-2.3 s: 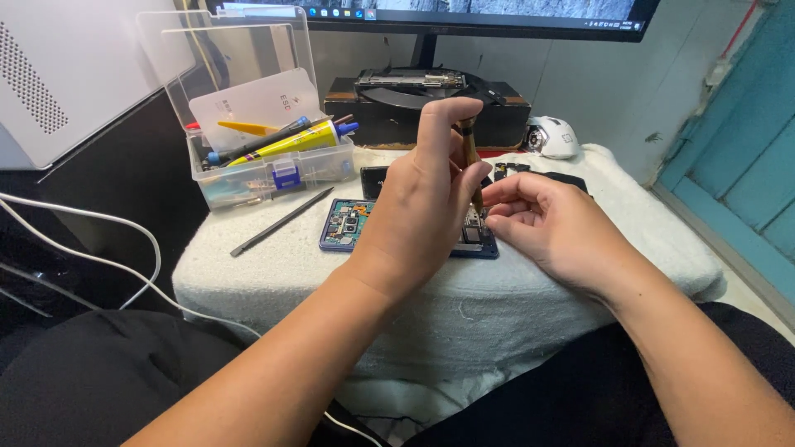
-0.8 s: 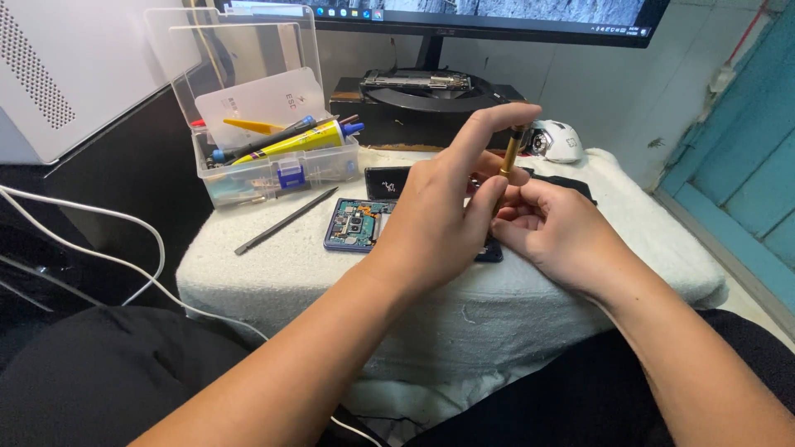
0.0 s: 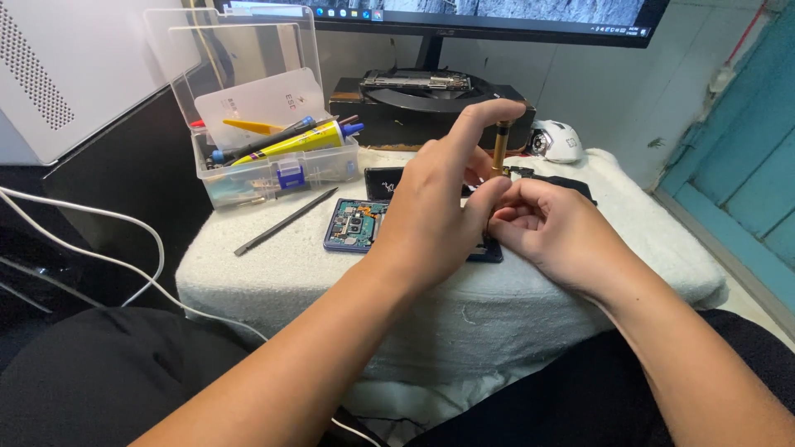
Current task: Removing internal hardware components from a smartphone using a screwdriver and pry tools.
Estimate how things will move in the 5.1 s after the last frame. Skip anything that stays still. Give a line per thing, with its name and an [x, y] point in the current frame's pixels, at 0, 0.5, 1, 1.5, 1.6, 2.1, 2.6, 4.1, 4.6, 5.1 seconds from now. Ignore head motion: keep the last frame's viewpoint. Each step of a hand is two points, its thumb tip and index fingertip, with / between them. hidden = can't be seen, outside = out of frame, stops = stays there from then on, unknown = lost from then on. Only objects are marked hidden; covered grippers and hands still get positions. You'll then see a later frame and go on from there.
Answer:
gold precision screwdriver: [497, 168] [503, 171] [502, 171] [500, 171] [501, 172] [495, 170] [366, 131] [440, 172] stops
left hand: [498, 188]/[519, 117] [509, 196]/[528, 120] [481, 189]/[525, 117] [492, 193]/[522, 119] [492, 192]/[524, 118] [495, 194]/[514, 114] [374, 128]/[352, 82] [444, 157]/[417, 136] stops

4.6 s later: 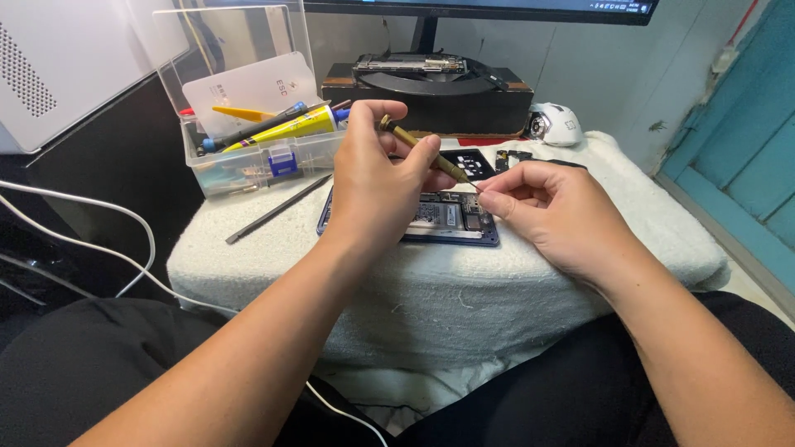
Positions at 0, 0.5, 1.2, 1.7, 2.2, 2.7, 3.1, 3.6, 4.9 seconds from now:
gold precision screwdriver: [432, 154] [433, 157] [432, 152] [450, 136] [459, 140] [487, 135] stops
left hand: [433, 139]/[408, 117] [435, 138]/[410, 118] [435, 136]/[407, 111] [457, 133]/[436, 87] [466, 133]/[447, 92] [502, 147]/[507, 84] [481, 153]/[498, 83] [498, 153]/[511, 85] [491, 154]/[496, 84]
right hand: [482, 199]/[479, 200] [479, 205]/[483, 206] [478, 209]/[483, 210] [491, 201]/[497, 198] [490, 206]/[494, 202] [488, 208]/[497, 205] [489, 208]/[503, 206] [488, 205]/[496, 204] [484, 207]/[495, 208]

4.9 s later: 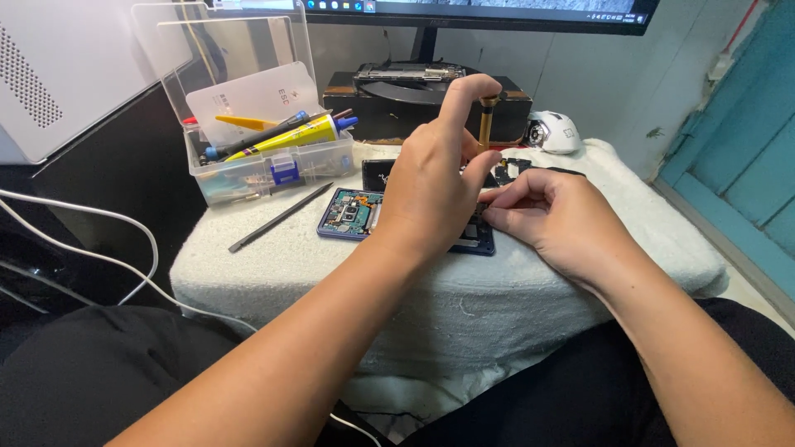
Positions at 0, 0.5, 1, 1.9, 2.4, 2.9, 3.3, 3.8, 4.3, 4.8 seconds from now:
gold precision screwdriver: [483, 145] [486, 144] [485, 145] [440, 163] [443, 166] [447, 165] [446, 164] [448, 166] [416, 138] [402, 134]
left hand: [490, 163]/[495, 95] [486, 157]/[505, 95] [483, 161]/[503, 92] [445, 159]/[416, 121] [455, 161]/[426, 119] [458, 168]/[435, 117] [459, 162]/[431, 116] [463, 165]/[435, 117] [429, 132]/[389, 87] [411, 117]/[375, 76]
right hand: [484, 215]/[494, 216] [482, 213]/[494, 213] [483, 214]/[496, 215] [484, 220]/[489, 213] [484, 221]/[487, 213] [483, 220]/[489, 215] [482, 219]/[488, 213] [480, 219]/[491, 211] [514, 200]/[521, 171] [509, 207]/[512, 178]

